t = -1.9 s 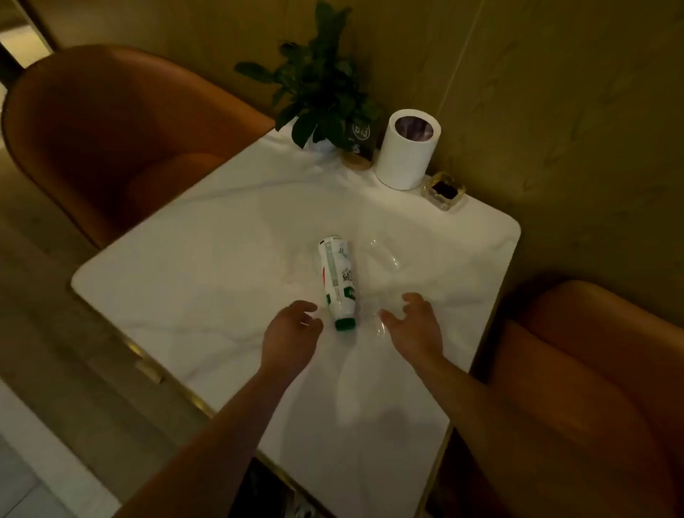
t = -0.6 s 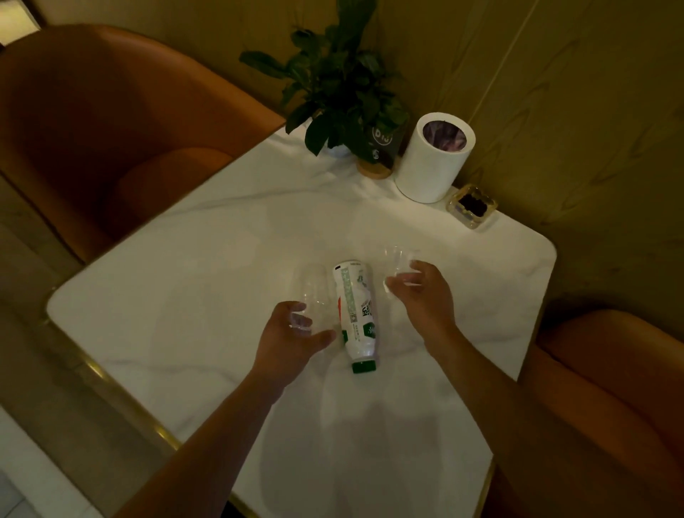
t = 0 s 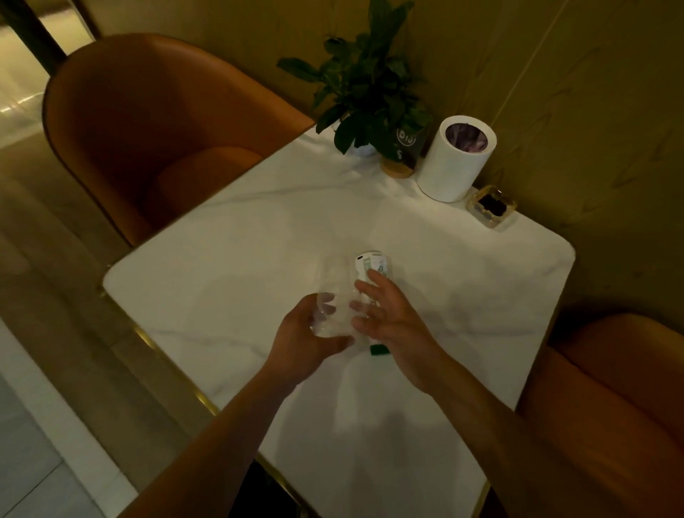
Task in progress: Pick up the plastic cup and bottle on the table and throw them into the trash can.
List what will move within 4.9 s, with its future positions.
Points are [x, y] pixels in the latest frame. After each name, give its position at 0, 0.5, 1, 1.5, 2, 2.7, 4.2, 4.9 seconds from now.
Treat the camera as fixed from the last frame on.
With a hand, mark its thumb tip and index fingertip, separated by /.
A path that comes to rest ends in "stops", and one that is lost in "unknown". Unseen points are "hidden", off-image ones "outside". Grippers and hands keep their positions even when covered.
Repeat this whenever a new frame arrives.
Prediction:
white bottle with green cap: [372, 280] [372, 280] [372, 280] [372, 280] [372, 280] [372, 280] [389, 405] outside
clear plastic cup: [333, 314] [291, 325] [274, 326] [284, 334] [311, 355] [329, 351] [303, 456] outside
clear plastic cup: [335, 274] [335, 274] [327, 284] [344, 306] [336, 348] hidden hidden hidden
left hand: [352, 344]/[333, 302] [307, 349]/[288, 312] [291, 347]/[271, 314] [295, 362]/[279, 321] [330, 385]/[314, 326] [352, 386]/[327, 322] [326, 461]/[294, 425] outside
right hand: [346, 316]/[360, 273] [322, 293]/[327, 274] [295, 308]/[300, 292] [337, 295]/[340, 281] [337, 322]/[335, 319] [346, 341]/[344, 324] [404, 448]/[413, 410] outside

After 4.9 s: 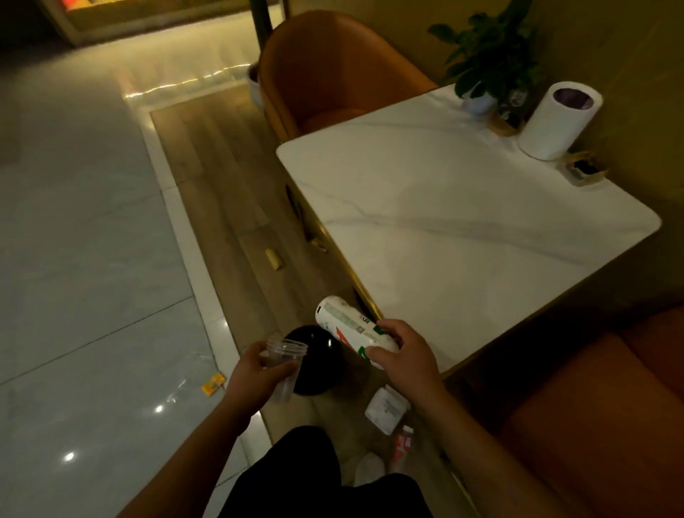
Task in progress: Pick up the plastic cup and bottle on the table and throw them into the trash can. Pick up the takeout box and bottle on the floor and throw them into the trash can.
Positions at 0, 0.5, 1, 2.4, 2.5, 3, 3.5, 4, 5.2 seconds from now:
white bottle with green cap: [351, 329] [297, 371] [311, 359] [320, 375] stops
clear plastic cup: [283, 366] [232, 379] [257, 364] [294, 355] hidden hidden hidden hidden hidden
left hand: [297, 360]/[278, 347] [242, 373]/[228, 364] [261, 353]/[248, 355] [300, 367]/[293, 357] [300, 368]/[293, 357] [293, 379]/[291, 372] [285, 406]/[285, 400] [287, 461]/[294, 449] [395, 418]/[379, 393]
right hand: [366, 351]/[375, 324] [291, 377]/[304, 358] [299, 357]/[311, 348] [319, 371]/[322, 364] [319, 370]/[322, 361] [317, 383]/[322, 381] [345, 428]/[350, 425] outside [395, 448]/[420, 440]

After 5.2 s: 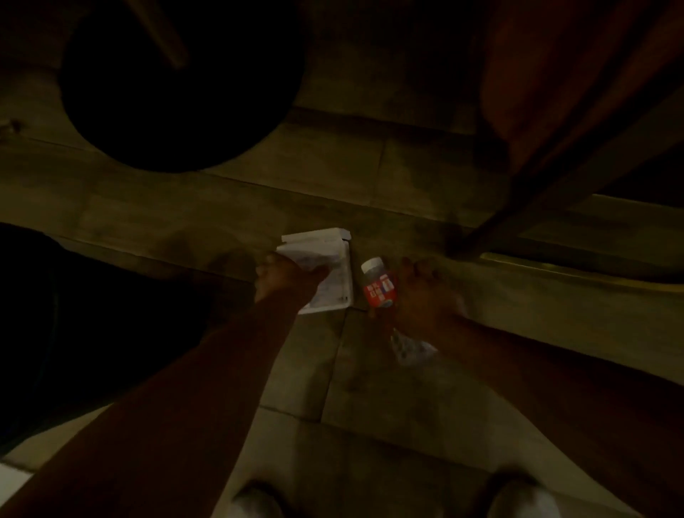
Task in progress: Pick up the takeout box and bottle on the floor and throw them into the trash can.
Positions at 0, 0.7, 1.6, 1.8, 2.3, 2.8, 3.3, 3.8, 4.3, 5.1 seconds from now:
white takeout box: [320, 271] [310, 263] [273, 430] hidden hidden hidden hidden outside outside [2, 362]
clear bottle with red label: [391, 307] [407, 313] outside hidden hidden hidden hidden outside outside outside
left hand: [333, 268]/[278, 259] [301, 259]/[280, 234] outside/[123, 415] unknown
right hand: [373, 312]/[401, 262] [388, 312]/[402, 274] outside/[571, 400] unknown

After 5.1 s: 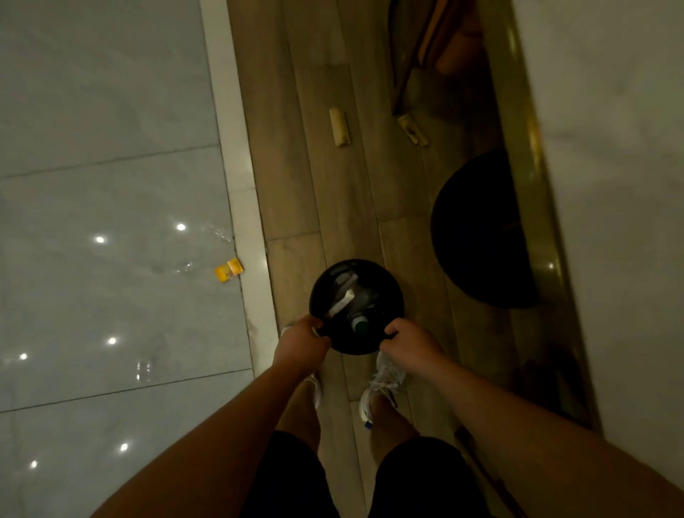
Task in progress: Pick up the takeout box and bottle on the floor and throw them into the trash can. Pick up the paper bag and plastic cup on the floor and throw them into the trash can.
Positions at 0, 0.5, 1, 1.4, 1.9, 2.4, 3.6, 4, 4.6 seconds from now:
brown paper bag: [339, 126] [339, 126] [339, 126] [339, 126] [339, 126] [339, 126] [339, 126] [343, 131] [359, 117]
left hand: [328, 338]/[323, 327] [299, 426]/[293, 399] [182, 422]/[185, 393] [2, 457]/[14, 434] [4, 222]/[19, 217] outside [318, 61]/[335, 68] [340, 123]/[358, 127] [366, 111]/[382, 115]
right hand: [382, 343]/[386, 337] [421, 431]/[424, 430] [383, 412]/[388, 405] [240, 339]/[247, 341] [298, 218]/[295, 219] outside [321, 104]/[326, 108] [386, 126]/[407, 128] [399, 148]/[408, 145]

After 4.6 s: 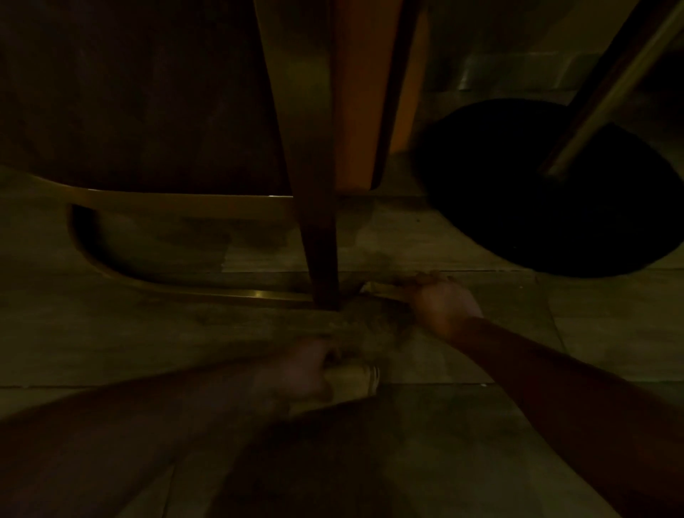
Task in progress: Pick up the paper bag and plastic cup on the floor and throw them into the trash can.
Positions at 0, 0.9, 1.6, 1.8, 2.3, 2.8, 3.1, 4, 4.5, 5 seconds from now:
brown paper bag: [340, 385] [423, 300] outside outside outside outside hidden outside outside hidden
crumpled brown paper bag: [393, 290] [430, 359] hidden hidden hidden hidden hidden hidden hidden hidden
left hand: [337, 364]/[343, 327] [433, 296]/[411, 275] outside outside outside outside unknown
right hand: [415, 305]/[406, 289] [426, 329]/[416, 338] outside outside outside outside unknown

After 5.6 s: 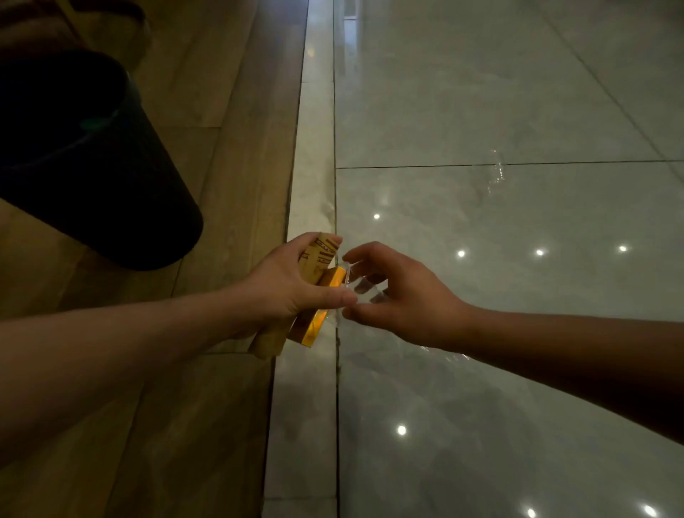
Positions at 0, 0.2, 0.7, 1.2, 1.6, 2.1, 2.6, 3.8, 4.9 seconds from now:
brown paper bag: [296, 296] [291, 304] [285, 300] [282, 292] [291, 284] [325, 268] [345, 235] [325, 217] [315, 240]
small orange packet: [320, 308] [317, 306] [308, 299] [302, 291] [312, 285] [345, 269] [365, 229] [339, 207] [338, 235]
clear plastic cup: [363, 288] [355, 289] [360, 295] [357, 287] [358, 272] [388, 261] [398, 217] [379, 196] [376, 227]
clear plastic cup: [444, 351] [444, 351] [444, 351] [431, 302] [393, 275] hidden hidden hidden hidden
clear plastic cup: [491, 174] [491, 174] [491, 174] [491, 174] [491, 174] [491, 174] [491, 174] [461, 191] [398, 225]
left hand: [352, 293]/[341, 235] [346, 287]/[335, 247] [335, 293]/[330, 256] [328, 283]/[327, 246] [344, 276]/[340, 232] [374, 262]/[365, 223] [388, 216]/[374, 191] [368, 194]/[359, 190] [368, 231]/[360, 196]
right hand: [342, 310]/[343, 257] [339, 304]/[344, 255] [407, 336]/[421, 285] [410, 331]/[405, 281] [377, 302]/[377, 244] [404, 291]/[393, 230] [483, 180]/[506, 154] [477, 211]/[464, 175] [380, 251]/[376, 198]

